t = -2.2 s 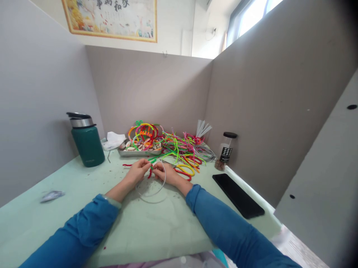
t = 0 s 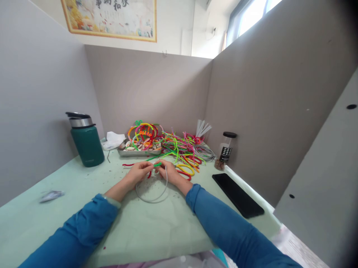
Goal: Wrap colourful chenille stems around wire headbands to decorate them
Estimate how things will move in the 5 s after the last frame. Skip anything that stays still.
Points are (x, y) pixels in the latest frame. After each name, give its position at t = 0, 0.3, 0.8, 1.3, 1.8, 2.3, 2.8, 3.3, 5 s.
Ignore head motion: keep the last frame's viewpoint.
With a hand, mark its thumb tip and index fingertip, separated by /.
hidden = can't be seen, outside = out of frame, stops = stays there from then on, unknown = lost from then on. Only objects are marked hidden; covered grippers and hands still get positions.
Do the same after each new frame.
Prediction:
white wire headband: (152, 183) (150, 183) (150, 183) (150, 183) (150, 183) (151, 179) (149, 176) stops
green chenille stem: (157, 165) (157, 165) (156, 165) (156, 165) (157, 165) (155, 161) (153, 158) (155, 158) (158, 161)
left hand: (156, 166)/(154, 169) (156, 165)/(154, 169) (156, 165)/(153, 165) (156, 166)/(154, 166) (156, 166)/(153, 167) (154, 163)/(152, 164) (151, 159)/(148, 160) (151, 161)/(148, 162) (156, 167)/(152, 171)
right hand: (155, 167)/(154, 168) (155, 167)/(152, 167) (154, 167)/(153, 170) (153, 168)/(155, 173) (152, 168)/(155, 174) (153, 167)/(154, 171) (152, 167)/(150, 165) (157, 162)/(153, 167) (157, 160)/(156, 170)

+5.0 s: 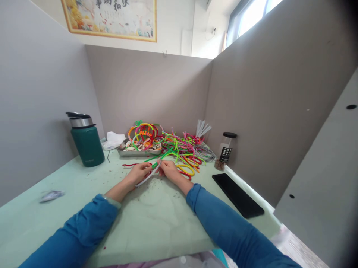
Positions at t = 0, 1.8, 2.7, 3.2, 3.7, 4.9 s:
right hand: (157, 160)/(156, 171) (154, 166)/(156, 174) stops

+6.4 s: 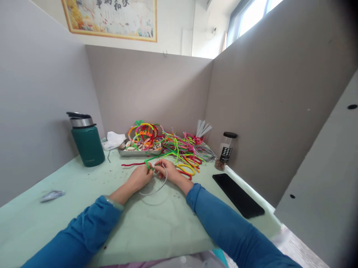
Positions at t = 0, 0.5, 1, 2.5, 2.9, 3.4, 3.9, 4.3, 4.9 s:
green chenille stem: (148, 166) (146, 177) (146, 177) (148, 160) (146, 166) (150, 158) stops

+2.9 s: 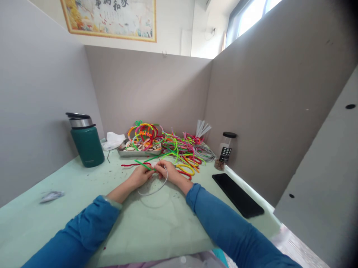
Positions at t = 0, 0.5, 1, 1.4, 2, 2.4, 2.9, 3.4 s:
green chenille stem: (145, 166) (149, 158) stops

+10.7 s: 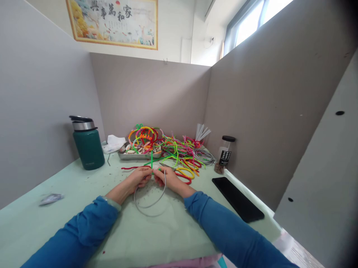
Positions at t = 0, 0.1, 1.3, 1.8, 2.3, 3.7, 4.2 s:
white wire headband: (150, 188) (150, 188) (149, 195) (151, 192) (153, 189) (153, 188) (147, 177)
green chenille stem: (152, 162) (152, 162) (161, 169) (161, 168) (161, 167) (160, 166) (158, 165)
left hand: (155, 170)/(151, 174) (155, 170)/(151, 174) (159, 173)/(152, 179) (160, 169)/(155, 171) (159, 172)/(157, 169) (156, 169)/(156, 170) (155, 165)/(151, 170)
right hand: (154, 171)/(156, 179) (154, 171)/(156, 179) (155, 170)/(160, 174) (156, 167)/(160, 171) (158, 165)/(161, 170) (159, 165)/(160, 170) (155, 171)/(156, 173)

